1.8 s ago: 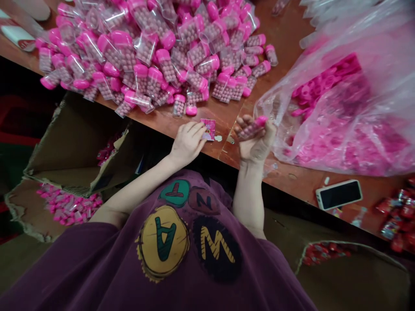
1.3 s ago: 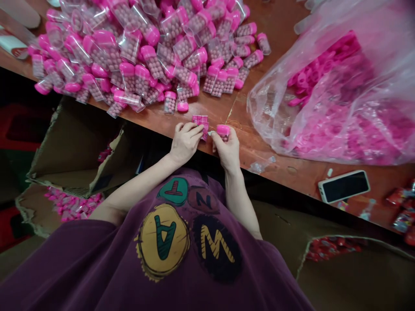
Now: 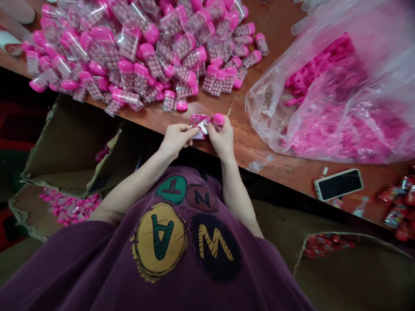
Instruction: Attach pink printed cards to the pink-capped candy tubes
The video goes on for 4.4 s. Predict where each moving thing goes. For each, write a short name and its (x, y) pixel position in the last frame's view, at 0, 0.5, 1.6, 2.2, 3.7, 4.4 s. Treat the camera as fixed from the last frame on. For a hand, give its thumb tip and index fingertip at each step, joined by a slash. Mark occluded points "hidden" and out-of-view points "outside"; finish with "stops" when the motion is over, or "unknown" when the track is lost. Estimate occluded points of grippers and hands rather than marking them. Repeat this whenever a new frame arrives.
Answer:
pink-capped candy tube: (218, 124) (222, 124) (218, 130) (216, 132) (201, 140) (199, 143)
pink printed card: (201, 124) (196, 117) (197, 123) (195, 121) stops
left hand: (201, 126)/(195, 134) (198, 121)/(193, 129) (203, 124)/(197, 134) (194, 117)/(189, 130) stops
right hand: (206, 122)/(210, 120) (205, 121)/(211, 121) (200, 130)/(207, 123) (209, 128)/(213, 128) (204, 133)/(200, 125) (200, 135)/(195, 130)

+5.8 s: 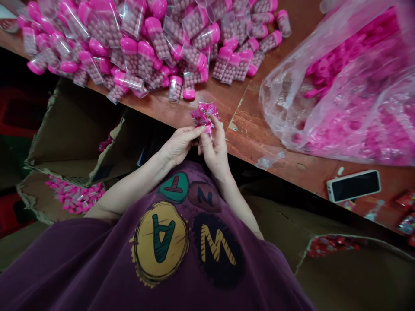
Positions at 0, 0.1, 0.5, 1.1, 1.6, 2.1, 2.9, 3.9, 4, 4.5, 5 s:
pink-capped candy tube: (207, 135) (206, 134) (207, 136) (199, 143) (204, 139) (207, 139) (198, 133) hidden hidden hidden hidden
pink printed card: (201, 118) (200, 118) (201, 120) (192, 127) (197, 121) (204, 126) (195, 123) hidden hidden hidden hidden
pink-capped candy tube: (175, 88) (175, 88) (175, 88) (175, 88) (175, 88) (175, 88) (175, 88) (174, 84) (174, 91) (167, 114) (227, 119)
left hand: (209, 122)/(205, 135) (208, 122)/(205, 134) (207, 125)/(206, 136) (191, 107)/(189, 120) (211, 126)/(207, 135) (214, 130)/(212, 138) (201, 117)/(198, 135) (166, 106)/(168, 108) (162, 108)/(162, 109) (172, 125)/(167, 127) (204, 124)/(206, 124)
right hand: (202, 132)/(206, 116) (201, 135)/(207, 118) (203, 137)/(208, 126) (203, 136)/(203, 131) (213, 133)/(208, 128) (203, 134)/(204, 121) (201, 136)/(205, 123) (169, 98)/(175, 88) (169, 106)/(174, 93) (167, 118)/(168, 103) (214, 114)/(220, 121)

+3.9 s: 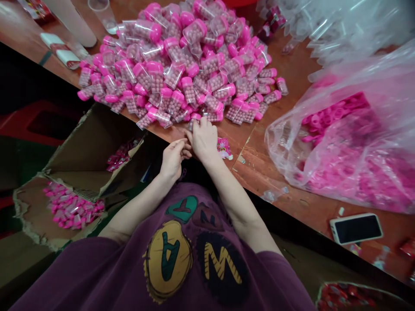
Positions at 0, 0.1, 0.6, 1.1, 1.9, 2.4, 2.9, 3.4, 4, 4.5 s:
pink-capped candy tube: (195, 122) (193, 127) (184, 143) (236, 155) (245, 158) (245, 159) (243, 160) (238, 162) (238, 162) (224, 170)
left hand: (187, 140)/(187, 140) (183, 140)/(182, 140) (187, 154)/(183, 155) (216, 157)/(218, 157) (223, 150)/(223, 151) (229, 152)/(223, 159) (229, 150)/(220, 159) (228, 149)/(219, 158) (221, 145)/(214, 155) (217, 139)/(211, 154)
right hand: (188, 131)/(193, 123) (187, 138)/(191, 127) (184, 147)/(186, 134) (225, 149)/(229, 155) (230, 153)/(233, 154) (230, 153)/(235, 150) (227, 154)/(232, 152) (226, 155)/(230, 149) (235, 154)/(233, 155) (222, 163)/(222, 161)

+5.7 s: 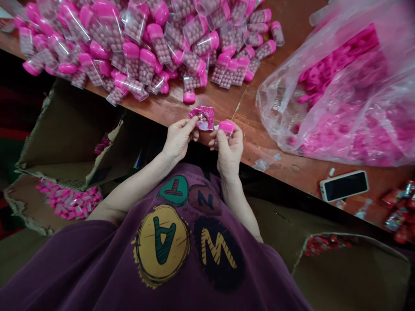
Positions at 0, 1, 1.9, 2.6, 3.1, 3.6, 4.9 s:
pink-capped candy tube: (224, 132) (223, 128) (217, 138) (211, 139) (210, 139) (210, 138) (204, 141)
pink printed card: (200, 116) (204, 123) (199, 119) (201, 119) (201, 122) (203, 124) (201, 126)
left hand: (201, 110)/(197, 127) (208, 122)/(202, 136) (202, 114)/(198, 130) (212, 122)/(204, 127) (211, 125)/(208, 132) (212, 126)/(208, 134) (210, 130)/(210, 140)
right hand: (218, 128)/(222, 123) (209, 129)/(219, 115) (221, 131)/(222, 126) (212, 136)/(216, 124) (205, 141)/(214, 124) (207, 139)/(214, 126) (205, 136)/(209, 122)

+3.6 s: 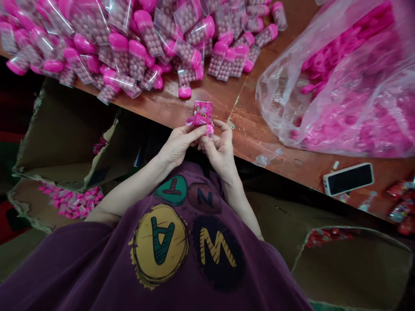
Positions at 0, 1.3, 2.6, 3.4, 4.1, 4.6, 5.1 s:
pink-capped candy tube: (184, 84) (184, 84) (184, 82) (171, 89) (187, 111) (224, 132) (228, 128)
left hand: (210, 123)/(206, 131) (207, 127)/(208, 138) (153, 99)/(157, 108) (148, 107)/(149, 133) (185, 116)/(186, 115) (204, 126)/(210, 114) (207, 126)/(211, 124)
right hand: (204, 136)/(212, 122) (202, 133)/(207, 118) (186, 85)/(189, 90) (167, 94)/(164, 86) (182, 108)/(185, 106) (216, 132)/(220, 126) (217, 120)/(217, 119)

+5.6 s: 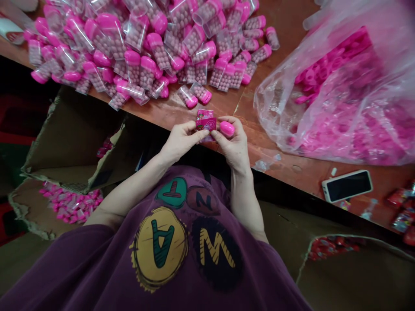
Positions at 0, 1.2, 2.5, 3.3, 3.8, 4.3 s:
pink-capped candy tube: (226, 130) (225, 124) (211, 143) (210, 143) stops
pink printed card: (206, 121) (195, 121) (199, 127) stops
left hand: (210, 129)/(208, 133) (193, 118)/(187, 132) (198, 113)/(194, 132) (203, 120)/(197, 137) (200, 120)/(195, 137) (203, 120)/(200, 137)
right hand: (212, 129)/(218, 119) (210, 117)/(214, 117) (212, 137)/(212, 139) (205, 141)/(214, 132) (212, 140)/(214, 134) (212, 138)/(211, 133)

